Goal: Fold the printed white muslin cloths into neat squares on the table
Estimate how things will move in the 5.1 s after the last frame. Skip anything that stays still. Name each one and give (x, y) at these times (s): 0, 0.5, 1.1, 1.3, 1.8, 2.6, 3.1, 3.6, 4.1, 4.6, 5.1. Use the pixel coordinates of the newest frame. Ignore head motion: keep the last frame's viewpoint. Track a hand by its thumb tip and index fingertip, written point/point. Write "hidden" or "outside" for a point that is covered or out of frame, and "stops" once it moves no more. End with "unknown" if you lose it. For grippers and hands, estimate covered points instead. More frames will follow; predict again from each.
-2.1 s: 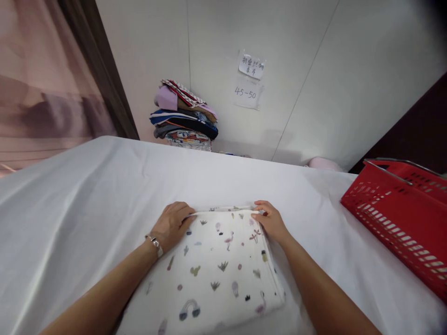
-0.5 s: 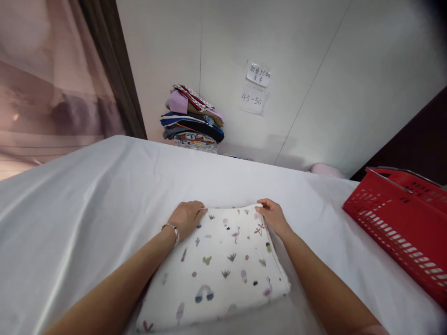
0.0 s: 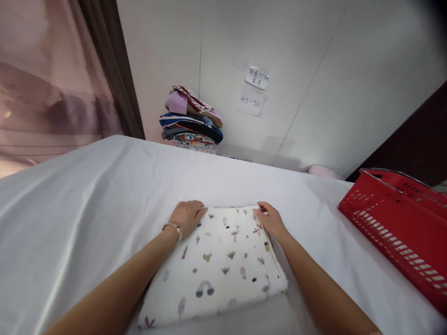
printed white muslin cloth: (223, 250) (218, 250) (213, 249) (214, 246) (216, 246) (212, 245) (218, 242) (220, 246) (222, 243) (233, 251) (253, 263)
left hand: (205, 208)/(203, 212) (204, 207)/(199, 215) (204, 208)/(200, 214) (204, 208)/(199, 214) (203, 208)/(199, 214) (204, 210)/(204, 203) unknown
right hand: (257, 210)/(257, 204) (233, 230)/(236, 209) (220, 229)/(229, 207) (218, 228)/(226, 207) (234, 223)/(240, 206) (217, 225)/(225, 205) (240, 219)/(247, 203) (245, 238)/(250, 216) (256, 241)/(258, 223) (277, 241)/(278, 220) (254, 254)/(253, 231)

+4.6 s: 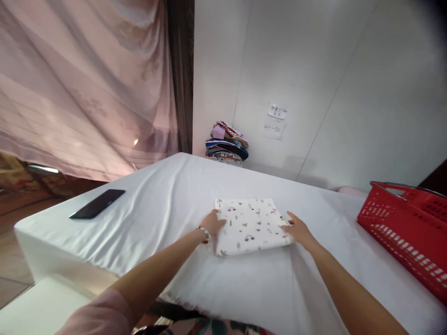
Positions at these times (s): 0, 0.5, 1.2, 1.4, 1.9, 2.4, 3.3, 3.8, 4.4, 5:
printed white muslin cloth: (251, 224) (265, 231) (259, 230) (260, 231) (259, 231) (258, 232) (259, 227) stops
left hand: (225, 221)/(220, 212) (248, 220)/(246, 209) (245, 215)/(243, 207) (240, 207)/(239, 205) (237, 207)/(236, 208) (236, 206)/(233, 209) (236, 205)/(235, 206) (248, 216)/(248, 206) stops
right hand: (286, 225)/(288, 212) (266, 226)/(267, 214) (270, 201)/(266, 196) (270, 201)/(266, 196) (269, 198)/(268, 198) (267, 197)/(265, 198) (245, 207)/(245, 201) (256, 203)/(257, 195) (262, 194)/(263, 194) (256, 199)/(257, 195)

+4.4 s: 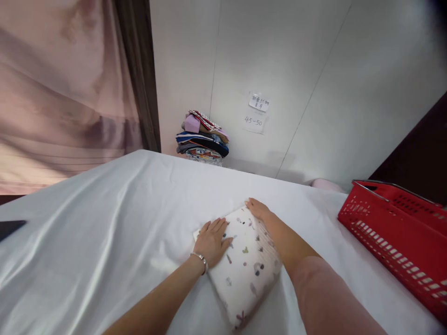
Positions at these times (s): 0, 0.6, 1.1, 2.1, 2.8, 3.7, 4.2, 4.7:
printed white muslin cloth: (243, 250) (243, 247) (245, 247) (252, 244) (252, 248) (250, 249) (249, 250) (251, 246)
left hand: (231, 238)/(230, 224) (230, 237)/(229, 223) (231, 237)/(229, 223) (231, 237)/(232, 230) (224, 231)/(227, 224) (219, 228)/(218, 236) (219, 229)/(216, 237) (219, 228)/(218, 229)
right hand: (247, 202)/(247, 201) (239, 211)/(241, 204) (283, 216)/(287, 212) (269, 216)/(269, 207) (251, 204)/(251, 197) (249, 199)/(249, 200) (248, 200)/(250, 194) (233, 213)/(235, 205)

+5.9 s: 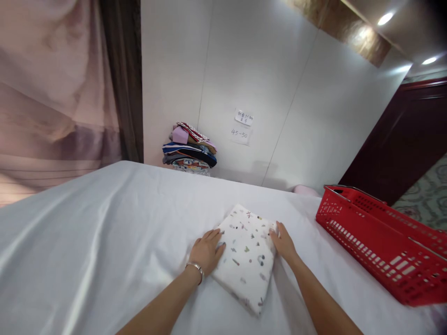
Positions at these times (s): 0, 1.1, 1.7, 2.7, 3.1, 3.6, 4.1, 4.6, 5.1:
left hand: (223, 245)/(223, 235) (225, 231)/(226, 233) (225, 232)/(226, 232) (230, 237)/(228, 233) (231, 237)/(228, 233) (231, 237)/(228, 233) (230, 238)/(228, 237) (231, 232)/(228, 238) (232, 234)/(228, 238)
right hand: (269, 230)/(274, 222) (235, 227)/(234, 228) (231, 227)/(231, 229) (227, 209)/(225, 206) (229, 209)/(227, 210) (229, 210)/(226, 209) (231, 209)/(227, 207) (229, 211)/(223, 211) (229, 214)/(225, 212)

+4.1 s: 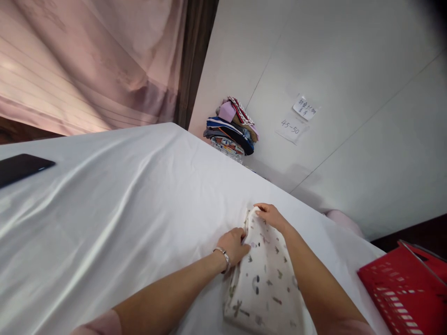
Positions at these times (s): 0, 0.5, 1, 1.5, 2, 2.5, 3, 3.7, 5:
printed white muslin cloth: (264, 269) (264, 268) (265, 268) (272, 265) (270, 253) (271, 252) (269, 250) (269, 246) (252, 250)
left hand: (247, 247)/(244, 243) (249, 240)/(244, 245) (250, 243)/(243, 243) (249, 244)/(244, 232) (245, 240)/(242, 237) (247, 241)/(244, 234) (244, 236)/(239, 242) (247, 239)/(251, 230) (228, 219)/(235, 214)
right hand: (256, 212)/(252, 207) (253, 212)/(246, 210) (252, 215)/(248, 211) (257, 206)/(258, 206) (263, 204)/(262, 199) (258, 213)/(252, 213) (255, 210)/(253, 204) (252, 209)/(253, 202) (298, 264)/(297, 253)

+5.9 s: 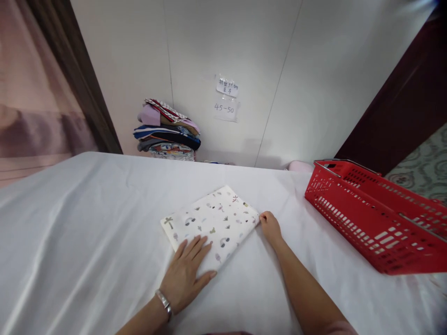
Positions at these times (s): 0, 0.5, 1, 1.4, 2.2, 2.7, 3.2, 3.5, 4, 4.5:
left hand: (210, 272)/(213, 245) (212, 287)/(214, 249) (180, 259)/(181, 242) (171, 219)/(168, 216) (179, 214)/(175, 204) (190, 207)/(192, 202) (188, 203)/(188, 206) (205, 214)/(206, 203) (208, 216)/(205, 204) (197, 211)/(193, 202)
right hand: (263, 217)/(260, 219) (251, 213)/(250, 209) (251, 227)/(256, 234) (248, 223)/(250, 225) (251, 220)/(252, 223) (236, 195)/(237, 193) (233, 191)/(233, 193) (233, 191)/(233, 193) (215, 205)/(217, 195) (220, 199)/(224, 194)

